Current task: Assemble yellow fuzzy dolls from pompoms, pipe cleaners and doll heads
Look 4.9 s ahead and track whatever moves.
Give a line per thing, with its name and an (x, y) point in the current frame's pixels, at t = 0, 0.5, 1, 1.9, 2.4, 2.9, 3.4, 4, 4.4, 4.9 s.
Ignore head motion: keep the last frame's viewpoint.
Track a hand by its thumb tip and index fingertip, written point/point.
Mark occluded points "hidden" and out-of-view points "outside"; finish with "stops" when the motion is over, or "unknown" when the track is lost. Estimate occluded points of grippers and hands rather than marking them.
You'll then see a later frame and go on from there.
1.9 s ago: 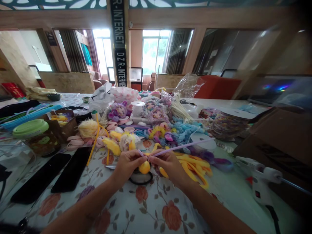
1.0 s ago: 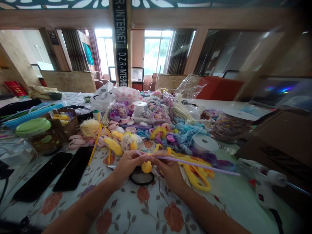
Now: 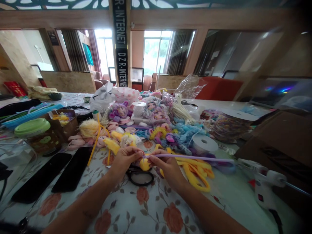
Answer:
purple pipe cleaner with yellow pompom: (171, 156) (167, 155) (165, 154) (164, 147) (159, 144) (165, 146) (168, 147) (181, 143) (187, 142) (182, 144)
doll head with yellow fuzzy trim: (131, 142) (131, 142) (131, 142) (131, 142) (132, 144) (130, 142) (131, 137) (115, 110) (142, 142) (148, 146)
long yellow fuzzy strip: (196, 171) (196, 171) (196, 171) (196, 171) (196, 171) (196, 171) (196, 171) (192, 186) (200, 171) (200, 171)
left hand: (144, 152)/(144, 153) (146, 155)/(147, 156) (144, 159)/(144, 164) (121, 137)/(118, 129) (130, 146)/(129, 136) (127, 135)/(129, 133) (130, 141)/(126, 129) (107, 112)/(108, 107) (137, 140)/(140, 130) (145, 140)/(144, 142)
right hand: (150, 155)/(150, 157) (148, 158)/(147, 161) (146, 164)/(144, 168) (153, 153)/(152, 155) (146, 149)/(146, 148) (155, 150)/(155, 153) (158, 152)/(157, 155) (171, 145)/(170, 146) (174, 145)/(175, 147) (169, 146)/(169, 149)

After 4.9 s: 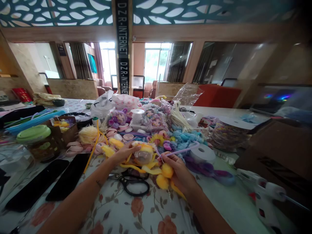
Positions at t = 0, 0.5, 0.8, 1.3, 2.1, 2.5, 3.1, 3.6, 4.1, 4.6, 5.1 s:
purple pipe cleaner with yellow pompom: (176, 152) (173, 151) (171, 155) (169, 160) (166, 163) (169, 165) (171, 168) (168, 167) (171, 168) (170, 168) (172, 175)
left hand: (141, 148)/(140, 150) (135, 149)/(133, 145) (135, 148)/(135, 150) (147, 162)/(145, 161) (147, 170)/(143, 165) (147, 167)/(145, 165) (144, 161)/(146, 165) (146, 165)/(143, 172) (147, 167)/(146, 166) (146, 166)/(143, 170) (147, 178)/(142, 179)
right hand: (163, 154)/(164, 157) (159, 158)/(160, 160) (157, 160)/(158, 160) (150, 164)/(150, 165) (145, 173)/(145, 176) (145, 172)/(142, 173) (147, 167)/(145, 167) (143, 174)/(142, 177) (147, 166)/(144, 168) (148, 165)/(148, 164) (146, 170)/(148, 176)

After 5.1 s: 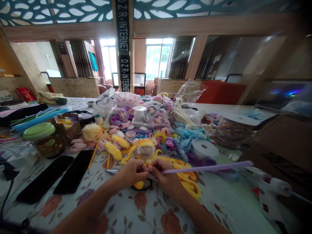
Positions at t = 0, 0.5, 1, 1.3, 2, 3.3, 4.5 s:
purple pipe cleaner with yellow pompom: (175, 171) (176, 167) (176, 166) (175, 166) (172, 163) (170, 163) (168, 154)
left hand: (151, 173)/(145, 175) (151, 165)/(148, 171) (148, 165)/(148, 169) (148, 163)/(150, 169) (144, 158)/(144, 161) (150, 167)/(148, 170) (141, 153)/(143, 154)
right hand: (149, 166)/(151, 171) (150, 162)/(151, 165) (150, 162)/(151, 165) (151, 160)/(152, 164) (152, 160)/(153, 163) (150, 161)/(152, 166) (149, 153)/(151, 155)

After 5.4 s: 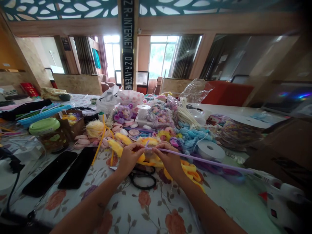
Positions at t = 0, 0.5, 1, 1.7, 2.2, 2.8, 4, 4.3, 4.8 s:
purple pipe cleaner with yellow pompom: (175, 153) (176, 152) (176, 151) (176, 151) (176, 151) (176, 152) (183, 157) (182, 159) (178, 156)
left hand: (145, 149)/(144, 149) (143, 148)/(144, 148) (148, 144)/(144, 134) (147, 148)/(145, 135) (146, 149)/(145, 135) (147, 148)/(145, 135) (151, 155)/(151, 156) (155, 162)/(154, 165) (156, 165)/(155, 169)
right hand: (153, 147)/(156, 151) (154, 146)/(156, 151) (154, 146)/(156, 150) (155, 147)/(156, 151) (154, 147)/(156, 152) (155, 149)/(157, 152) (166, 153)/(168, 157) (165, 156)/(168, 161) (161, 160)/(162, 164)

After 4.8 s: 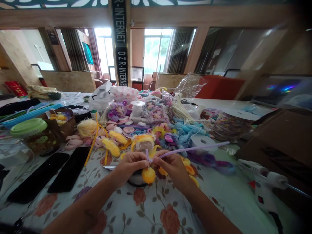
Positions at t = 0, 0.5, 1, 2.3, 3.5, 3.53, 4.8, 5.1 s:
purple pipe cleaner with yellow pompom: (172, 152) (173, 164) (175, 174) (176, 162) (172, 166) (172, 166) (172, 164) (170, 163)
left hand: (149, 162)/(148, 166) (147, 159)/(145, 162) (149, 159)/(146, 162) (149, 159)/(147, 161) (147, 155)/(145, 160) stops

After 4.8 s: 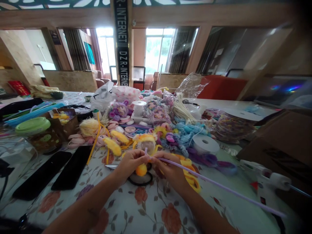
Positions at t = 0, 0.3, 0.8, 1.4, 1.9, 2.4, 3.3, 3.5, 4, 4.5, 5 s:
purple pipe cleaner with yellow pompom: (173, 163) (172, 162) (170, 160) (170, 147) (171, 149) (172, 143) (156, 140) (154, 138) (156, 140) (166, 156) (176, 158)
yellow pompom: hidden hidden (162, 168) (162, 168) (162, 168) (162, 168) (162, 168) (162, 168) (158, 166) (149, 168) (158, 173)
left hand: (150, 156)/(147, 161) (148, 155)/(145, 160) (147, 152)/(145, 158) (131, 140)/(133, 143) (138, 146)/(138, 146) (145, 150)/(141, 146) (137, 143)/(137, 148) (136, 142)/(136, 147) (138, 144)/(139, 149) (145, 152)/(146, 157) (148, 154)/(147, 147)

